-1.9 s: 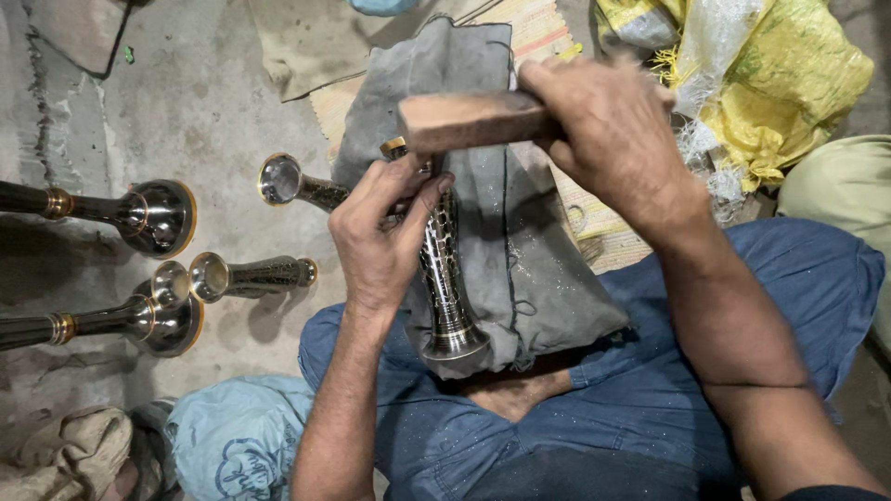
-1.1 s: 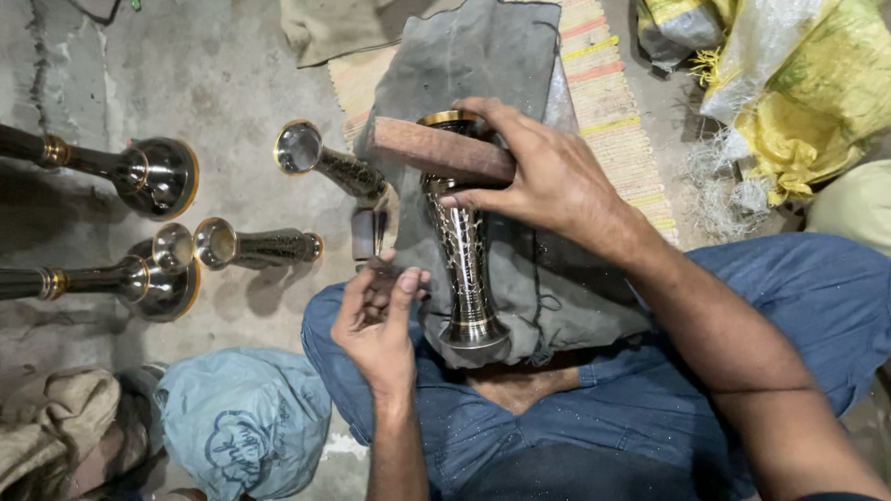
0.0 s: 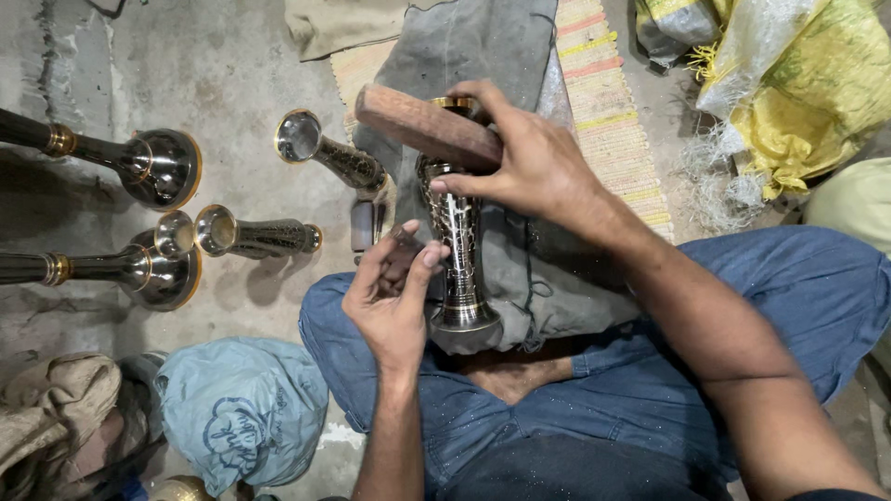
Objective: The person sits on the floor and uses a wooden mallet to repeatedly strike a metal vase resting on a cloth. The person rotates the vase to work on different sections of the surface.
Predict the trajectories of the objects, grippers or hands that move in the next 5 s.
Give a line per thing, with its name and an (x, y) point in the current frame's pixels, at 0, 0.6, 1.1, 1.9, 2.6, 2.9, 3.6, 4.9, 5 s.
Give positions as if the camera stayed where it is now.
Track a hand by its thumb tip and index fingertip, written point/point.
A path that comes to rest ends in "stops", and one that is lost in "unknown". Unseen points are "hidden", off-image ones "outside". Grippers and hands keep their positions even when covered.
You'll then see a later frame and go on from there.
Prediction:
wooden mallet: (445, 135) (528, 153) (600, 95) (531, 177) (532, 175) (540, 158) (578, 126) (550, 147) (537, 180)
small metal chisel: (414, 248) (464, 221) (464, 217) (459, 232) (459, 231) (469, 219) (460, 216) stops
left hand: (430, 252)/(408, 226) (463, 242)/(454, 206) (465, 241)/(457, 207) (466, 245)/(461, 217) (467, 246)/(462, 213) (466, 248)/(463, 218) (464, 238)/(458, 204) stops
right hand: (442, 190)/(459, 90) (548, 166)/(537, 119) (545, 151)/(561, 124) (542, 171)/(557, 141) (556, 186)/(555, 142) (563, 187)/(564, 149) (563, 148)/(576, 119) (569, 172)/(572, 147) (568, 179)/(569, 149)

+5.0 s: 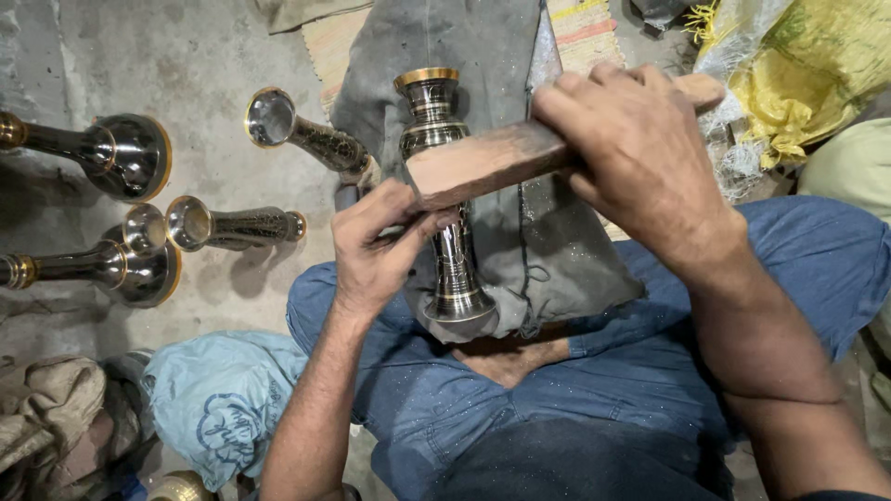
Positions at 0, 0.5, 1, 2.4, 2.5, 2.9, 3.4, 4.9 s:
wooden mallet: (522, 150) (521, 143) (430, 117) (450, 84) (443, 87) (507, 40) (582, 18) (546, 57)
small metal chisel: (442, 196) (442, 202) (322, 268) (371, 243) (370, 224) (458, 90) (481, 85) (463, 109)
left hand: (444, 217)/(438, 185) (440, 219)/(435, 188) (325, 267)/(310, 250) (387, 241)/(367, 216) (388, 222)/(365, 195) (461, 118)/(445, 65) (487, 119)/(477, 58) (458, 132)/(448, 79)
right hand: (555, 148)/(556, 114) (558, 156)/(548, 108) (427, 168)/(436, 48) (441, 160)/(431, 52) (438, 163)/(434, 58) (494, 113)/(509, 28) (596, 51)/(612, 2) (550, 85)/(570, 49)

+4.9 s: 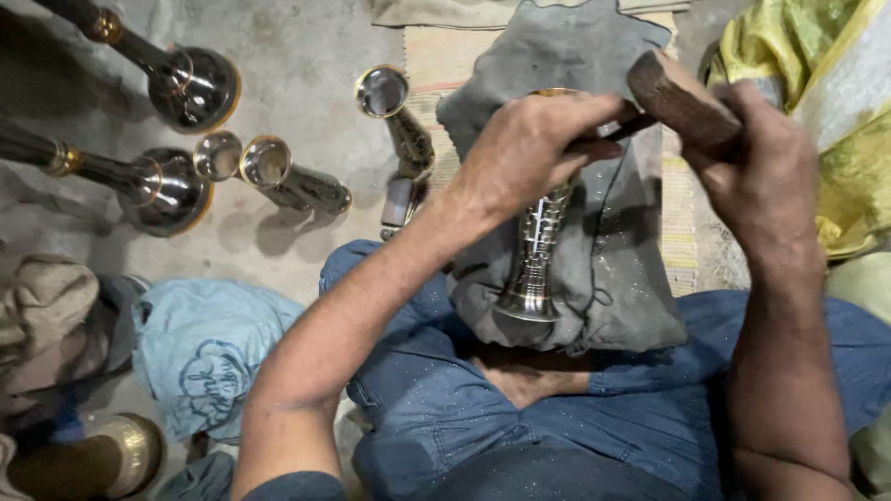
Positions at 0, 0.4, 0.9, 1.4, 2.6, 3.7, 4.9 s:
wooden mallet: (693, 111) (690, 134) (677, 142) (681, 140) (725, 63) (752, 65) (748, 80)
engraved black metal vase with gold rim: (540, 216) (540, 216) (540, 216) (550, 198) (567, 217) stops
small metal chisel: (621, 131) (413, 174) (443, 173) (473, 171) (629, 92) (649, 97) (648, 95)
gray cloth cushion: (574, 188) (574, 188) (574, 188) (573, 178) (600, 194) stops
left hand: (615, 148)/(629, 101) (428, 152)/(416, 141) (438, 157)/(433, 158) (524, 185)/(521, 187) (633, 121)/(634, 84) (655, 127)/(655, 86) (657, 128)/(660, 86)
right hand: (687, 136)/(719, 111) (661, 154)/(697, 137) (648, 163)/(682, 152) (628, 170)/(658, 133) (699, 100)/(746, 59) (741, 113)/(765, 87) (744, 117)/(773, 89)

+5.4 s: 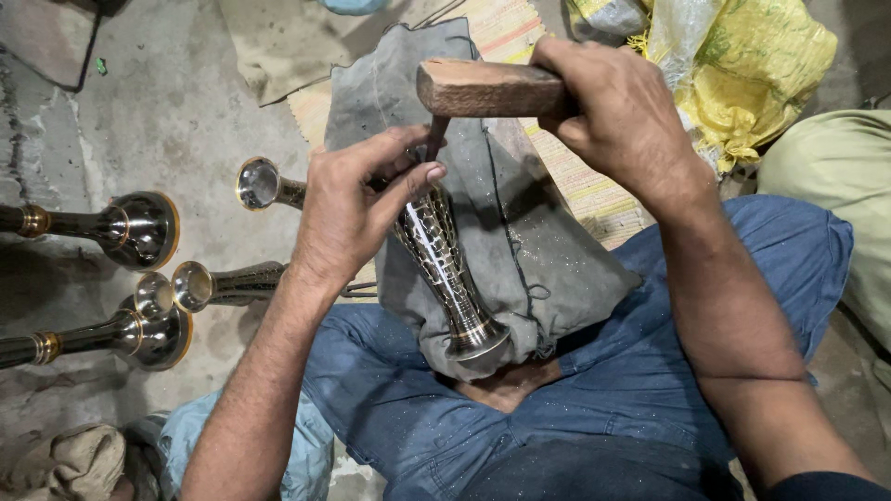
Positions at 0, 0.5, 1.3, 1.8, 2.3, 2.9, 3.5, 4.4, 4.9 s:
wooden mallet: (518, 90) (525, 71) (502, 74) (470, 35) (447, 74) (421, 24) (402, 43) (369, 73) (342, 86)
small metal chisel: (434, 139) (429, 144) (404, 146) (390, 152) (370, 157) (362, 156) (353, 160) (342, 162) (336, 170)
left hand: (438, 173)/(426, 133) (432, 177)/(419, 136) (404, 186)/(393, 140) (388, 189)/(372, 148) (367, 190)/(356, 153) (359, 197)/(350, 160) (345, 198)/(342, 160) (343, 197)/(337, 161) (337, 194)/(328, 158)
right hand: (542, 105)/(546, 74) (544, 103)/(548, 72) (536, 85)/(543, 42) (501, 86)/(497, 32) (489, 80)/(485, 35) (478, 76)/(484, 27) (463, 82)/(444, 21) (431, 76)/(415, 18) (388, 69)/(369, 29)

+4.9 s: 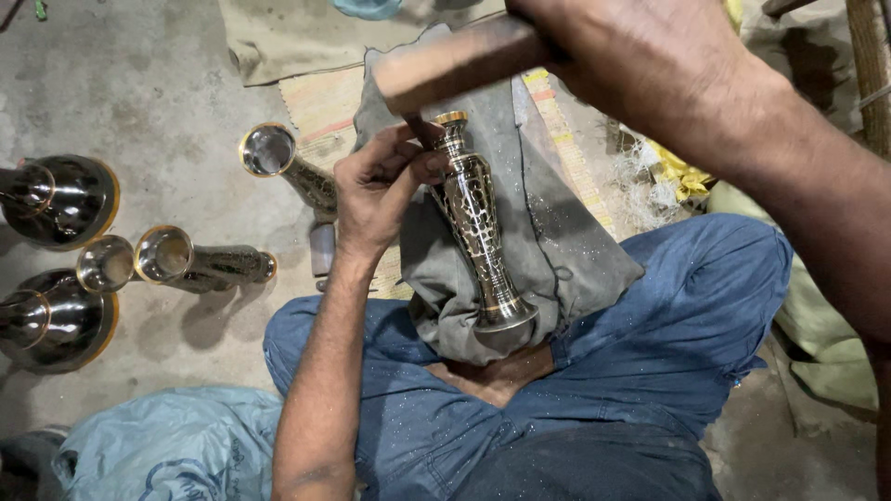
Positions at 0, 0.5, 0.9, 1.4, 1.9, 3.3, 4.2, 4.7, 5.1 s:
wooden mallet: (494, 53) (477, 45) (464, 39) (467, 70) (435, 132) (580, 74) (586, 69) (577, 70) (593, 45)
small metal chisel: (423, 135) (413, 141) (408, 140) (407, 147) (283, 145) (531, 93) (517, 94) (511, 99) (507, 99)
left hand: (430, 152)/(430, 120) (425, 157)/(423, 130) (423, 155)/(423, 129) (419, 158)/(418, 131) (312, 147)/(295, 127) (530, 129)/(521, 88) (519, 129)/(510, 92) (511, 133)/(504, 94) (507, 131)/(501, 95)

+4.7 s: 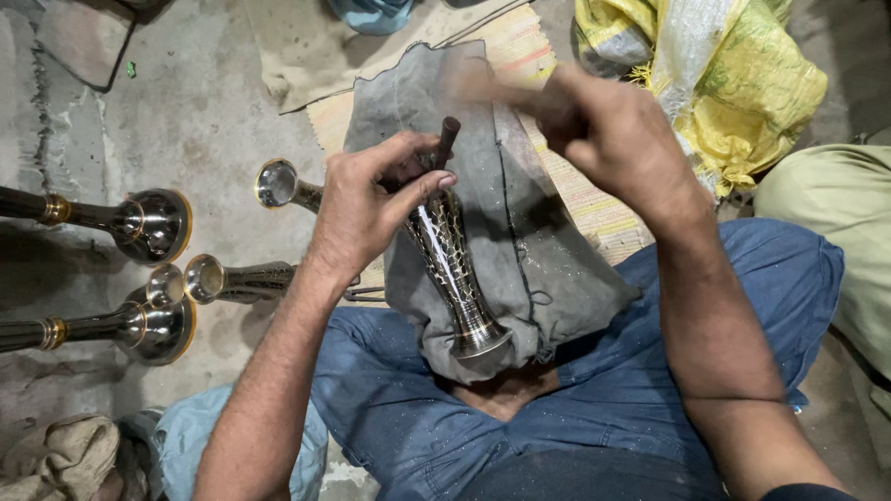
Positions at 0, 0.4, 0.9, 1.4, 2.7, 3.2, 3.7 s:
wooden mallet: (529, 97) (536, 74) (521, 80) (507, 99) (475, 100) (469, 104) (520, 56)
small metal chisel: (444, 146) (437, 148) (427, 150) (416, 156) (402, 162) (393, 165) (333, 179)
left hand: (447, 180)/(438, 142) (440, 180)/(433, 144) (432, 179)/(422, 144) (413, 183)/(413, 144) (411, 192)/(397, 158) (401, 191)/(400, 156) (346, 182)/(333, 159)
right hand: (557, 122)/(562, 102) (556, 126)/(556, 96) (551, 123)/(549, 87) (540, 110)/(546, 61) (508, 101)/(514, 59) (504, 105)/(511, 63) (523, 92)/(539, 23)

